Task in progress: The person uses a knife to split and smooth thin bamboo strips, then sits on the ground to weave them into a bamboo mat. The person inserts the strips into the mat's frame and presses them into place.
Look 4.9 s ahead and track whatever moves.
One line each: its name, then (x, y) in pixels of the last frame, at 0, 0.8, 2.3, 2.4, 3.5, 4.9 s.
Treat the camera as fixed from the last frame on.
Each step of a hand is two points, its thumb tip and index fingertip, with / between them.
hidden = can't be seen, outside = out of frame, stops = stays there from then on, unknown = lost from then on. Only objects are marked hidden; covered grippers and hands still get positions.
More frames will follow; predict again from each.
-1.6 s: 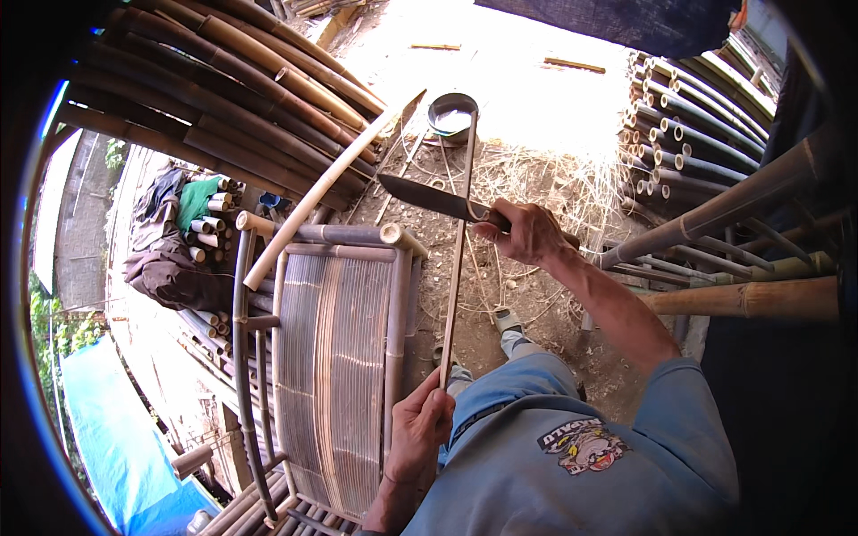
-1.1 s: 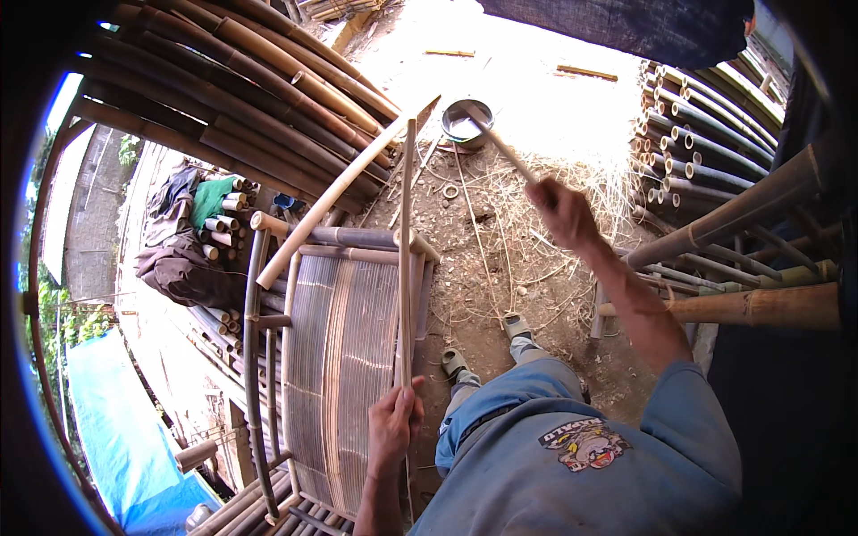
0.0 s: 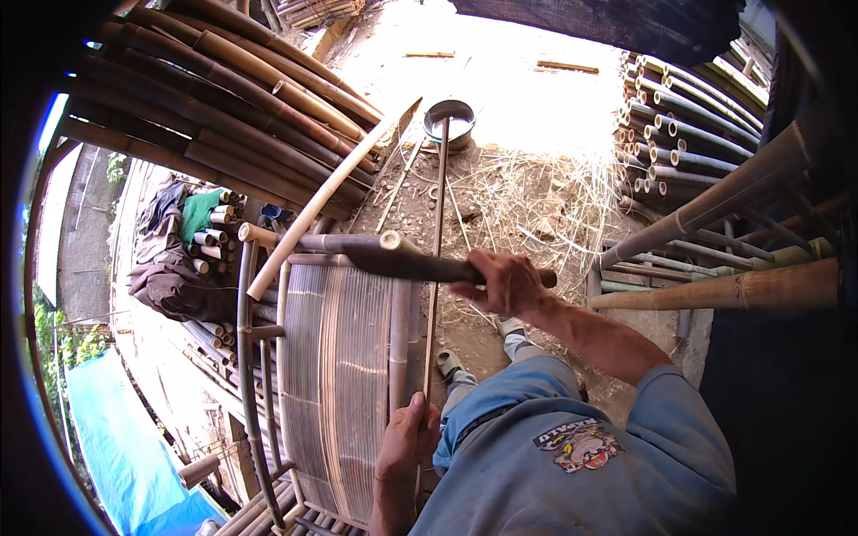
large knife with wooden handle: (449, 269) (489, 184) (453, 269) (465, 236) (455, 274) (460, 263)
thin pale bamboo strip: (433, 308) (452, 302) (436, 350) (437, 350) (441, 351) (430, 339)
left hand: (417, 396)/(432, 429) (432, 388)/(449, 416) (433, 389)/(442, 373) (433, 389)/(442, 373) (439, 390)/(445, 387) (433, 361)/(436, 353)
right hand: (457, 281)/(479, 266) (462, 203)/(468, 203) (467, 269)/(488, 272) (471, 256)/(492, 266) (464, 280)/(481, 267) (460, 280)/(485, 280)

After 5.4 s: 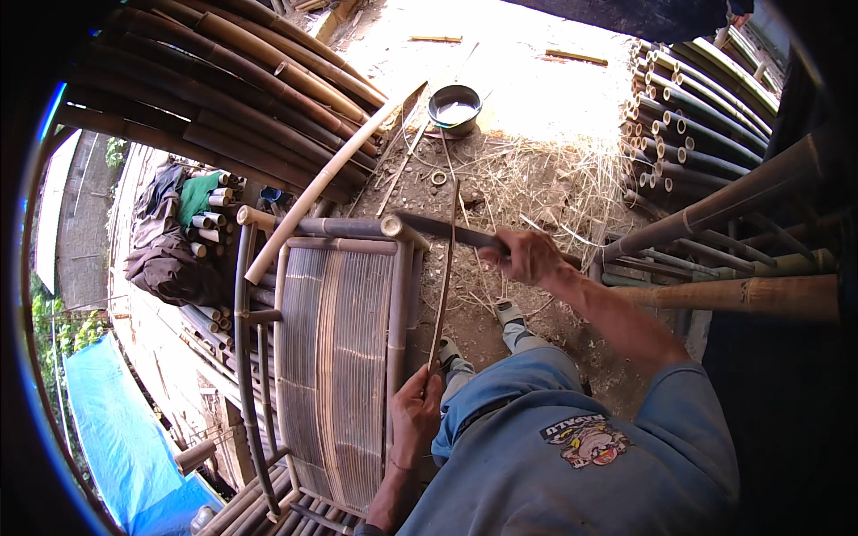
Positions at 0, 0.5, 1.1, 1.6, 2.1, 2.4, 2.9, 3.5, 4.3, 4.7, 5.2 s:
large knife with wooden handle: (480, 241) (495, 223) (408, 213) (374, 301) (467, 260) (483, 221) (388, 185) (368, 272) (365, 328) (355, 338) (355, 338)
thin pale bamboo strip: (437, 335) (455, 336) (351, 339) (363, 342) (385, 328) (399, 362) (354, 406) (344, 425) (341, 396) (342, 389) (342, 389)
left hand: (439, 374)/(440, 359) (438, 380)/(459, 386) (351, 357)/(362, 346) (361, 372)/(371, 353) (377, 374)/(393, 357) (413, 335)/(436, 343) (365, 375)/(360, 371) (348, 422)/(351, 431) (341, 389)/(336, 388) (294, 381)/(285, 382) (289, 374)/(289, 382)
right hand: (483, 255)/(501, 248) (478, 235)/(479, 239) (408, 244)/(434, 245) (381, 322)/(410, 300) (472, 241)/(449, 256) (469, 220)/(465, 222) (373, 166)/(388, 170) (379, 283)/(384, 265) (369, 321)/(359, 323) (316, 298)/(302, 289) (286, 334)/(280, 322)

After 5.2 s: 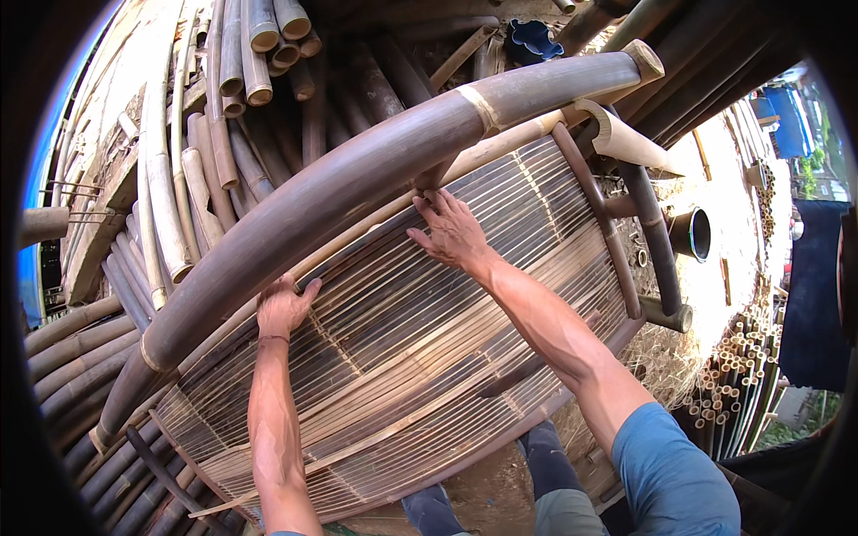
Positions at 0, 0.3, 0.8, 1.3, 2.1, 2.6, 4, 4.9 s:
bunch of long bamboo slats: (369, 249) (368, 251) (359, 266) (422, 327) (449, 296) (635, 235) (607, 348) (712, 332)
left hand: (317, 285)/(290, 286) (315, 286)/(292, 293) (298, 306)/(276, 324) (323, 362)/(298, 371) (322, 350)/(300, 360) (512, 280)/(449, 309) (442, 514)/(442, 521) outside
right hand: (411, 229)/(421, 196) (404, 224)/(419, 196) (402, 214)/(421, 215) (450, 293)/(470, 295) (540, 289)/(532, 302) (700, 190)/(667, 176) (595, 403)/(567, 403) (707, 305)/(694, 305)

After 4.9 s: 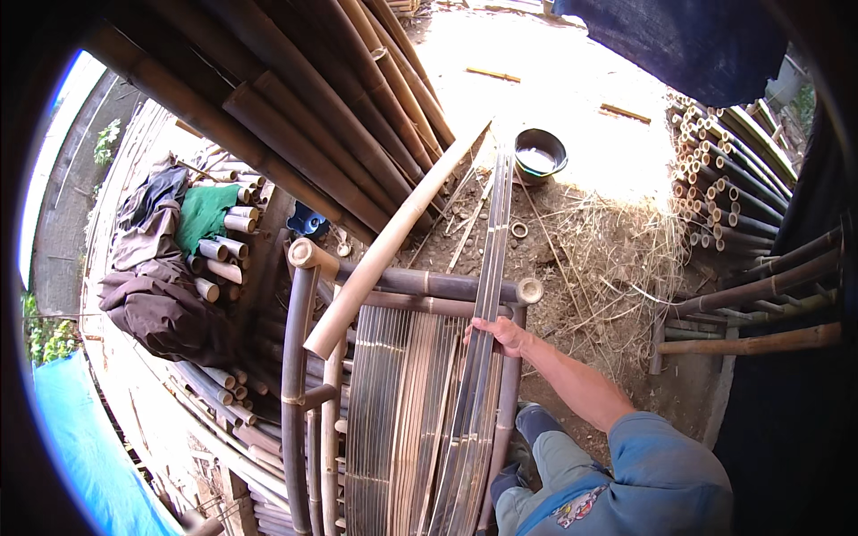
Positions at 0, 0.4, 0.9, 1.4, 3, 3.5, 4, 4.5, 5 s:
bunch of long bamboo slats: (483, 342) (483, 274) (487, 262) (487, 255) (460, 248) (467, 254) stops
wide split bamboo pole: (395, 230) (395, 230) (395, 230) (395, 230) (394, 237) (228, 218) (341, 56) (393, 136) (393, 136)
left hand: (442, 525)/(449, 522) (455, 444)/(458, 451) (450, 381)/(449, 388) (453, 374)/(449, 375) (320, 350)/(294, 322) unknown
right hand: (475, 320)/(469, 328) (479, 218)/(473, 226) (479, 251)/(478, 260) (479, 257)/(481, 264) (449, 240)/(437, 206) (343, 151)/(334, 109) (334, 53)/(335, 32) (321, 71)/(327, 34) (407, 223)/(384, 199)

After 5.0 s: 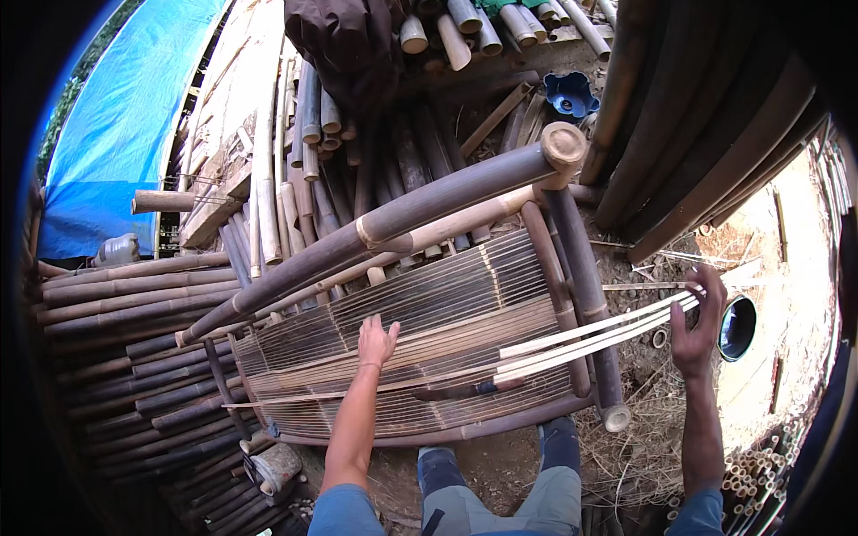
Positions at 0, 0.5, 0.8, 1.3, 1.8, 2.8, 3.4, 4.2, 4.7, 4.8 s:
single dark bamboo slat: (375, 285) (400, 275) (401, 275) (717, 285) (693, 327) (605, 336) (605, 336) (605, 336) hidden hidden
row of dark bamboo slats: (375, 311) (375, 311) (375, 311) (375, 311) (375, 311) (375, 311) (431, 301) (428, 287) (395, 301) (395, 301)
left hand: (397, 326)/(378, 317) (395, 281)/(383, 281) (351, 299)/(339, 300) (720, 313)/(691, 314) (426, 438)/(418, 418) (513, 256)/(504, 250) (411, 287)/(400, 275) (432, 328)/(425, 322) (347, 344)/(350, 345) (330, 343)/(335, 348)
right hand: (683, 301)/(708, 265) (548, 509)/(563, 494) (514, 486)/(529, 468) (452, 396)/(443, 366) (697, 299)/(691, 301) (577, 409)/(584, 400) (459, 265)/(475, 241) (515, 314)/(526, 298) (512, 305)/(519, 283) (507, 305)/(511, 285)

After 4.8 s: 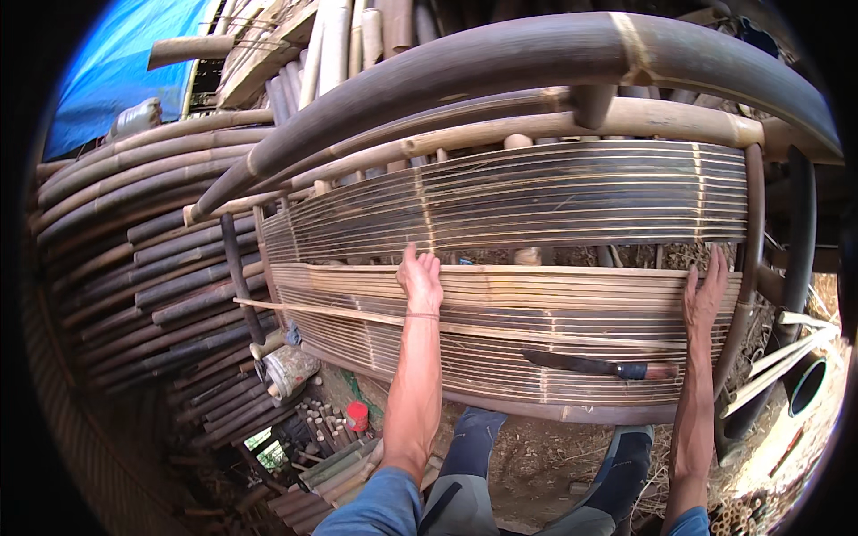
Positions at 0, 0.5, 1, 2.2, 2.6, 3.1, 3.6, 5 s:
row of dark bamboo slats: (483, 204) (483, 204) (483, 204) (469, 210) (472, 223) (471, 218) (464, 220) (460, 196)
left hand: (411, 241)/(414, 248) (390, 295)/(379, 285) (293, 310)/(278, 306) (288, 226)/(267, 202) (277, 226)/(268, 195) (289, 238)/(276, 226) (295, 244)/(280, 234) (296, 240)/(281, 230)
right hand: (694, 267)/(712, 244) (605, 262)/(621, 230) (407, 264)/(409, 222) (308, 232)/(284, 199) (296, 221)/(279, 185) (294, 233)/(304, 214) (314, 245)/(335, 231) (317, 247)/(334, 236)

